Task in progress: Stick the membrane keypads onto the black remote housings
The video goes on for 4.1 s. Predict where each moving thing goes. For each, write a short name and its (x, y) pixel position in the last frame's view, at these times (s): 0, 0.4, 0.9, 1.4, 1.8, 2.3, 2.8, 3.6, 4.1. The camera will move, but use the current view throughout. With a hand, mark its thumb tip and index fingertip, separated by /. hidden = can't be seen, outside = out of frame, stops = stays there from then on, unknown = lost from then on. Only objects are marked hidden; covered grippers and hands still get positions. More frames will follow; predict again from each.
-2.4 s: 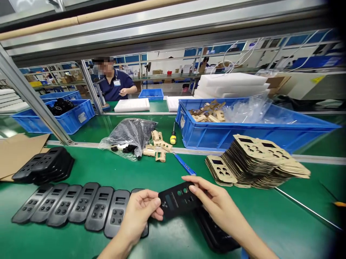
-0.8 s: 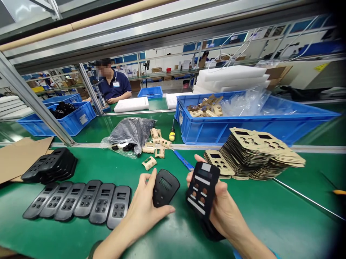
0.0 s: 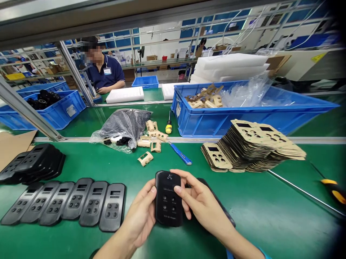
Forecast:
black membrane keypad: (169, 199) (167, 199) (169, 201) (169, 205) (169, 205) (169, 199) (170, 203) (244, 223) (244, 223)
black remote housing: (168, 200) (166, 200) (168, 202) (168, 206) (167, 205) (167, 199) (168, 202) (221, 210) (221, 210)
left hand: (159, 185)/(163, 180) (156, 185)/(161, 178) (162, 193)/(163, 178) (168, 204)/(162, 179) (168, 199)/(164, 179) (186, 222)/(163, 178) (172, 204)/(162, 182) (160, 192)/(160, 181) (161, 194)/(159, 178)
right hand: (174, 183)/(170, 173) (173, 185)/(170, 173) (172, 186)/(170, 169) (170, 189)/(168, 178) (170, 189)/(168, 178) (173, 185)/(170, 177) (171, 190)/(170, 177) (219, 172)/(212, 158) (211, 158)/(200, 154)

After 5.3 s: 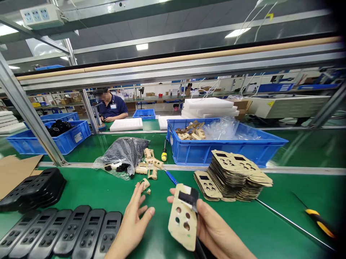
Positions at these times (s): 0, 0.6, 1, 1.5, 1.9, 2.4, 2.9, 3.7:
black membrane keypad: (184, 216) (189, 241) (181, 230) (177, 243) (179, 247) (185, 248) (179, 239) outside
black remote housing: (108, 236) (108, 236) (108, 236) (108, 236) (108, 251) (130, 245) outside outside
tan backing paper: (182, 224) (176, 244) (168, 232) (154, 192) (156, 196) stops
left hand: (151, 205)/(146, 187) (166, 237)/(171, 246) (176, 253)/(155, 212) (150, 175)/(157, 176) (129, 213)/(120, 195) outside/(120, 216) (143, 251)/(144, 232) (144, 245)/(147, 230)
right hand: (197, 195)/(176, 190) (183, 203)/(167, 220) (186, 205)/(169, 204) (174, 216)/(159, 235) (176, 216)/(159, 235) (184, 208)/(163, 209) (181, 206)/(167, 198) (160, 239)/(154, 218)

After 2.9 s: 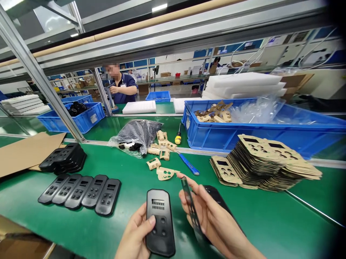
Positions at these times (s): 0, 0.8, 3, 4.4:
black membrane keypad: (192, 211) (169, 224) (174, 226) (220, 206)
black remote housing: (160, 222) (168, 226) (173, 227) (219, 207)
left hand: (155, 215)/(155, 201) (155, 211)/(158, 200) (172, 238)/(155, 193) (154, 217)/(149, 222)
right hand: (196, 183)/(180, 175) (171, 209)/(165, 191) (179, 204)/(173, 189) (180, 213)/(171, 192)

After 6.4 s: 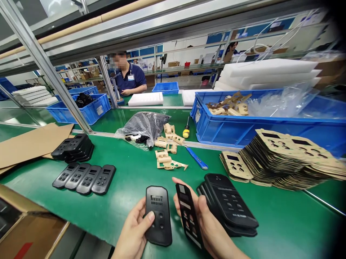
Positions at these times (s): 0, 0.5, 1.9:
black membrane keypad: (189, 216) (184, 210) (167, 221)
black remote housing: (158, 215) (160, 215) (166, 220)
right hand: (201, 190)/(174, 181) (181, 192)/(175, 179) (169, 206)/(166, 191)

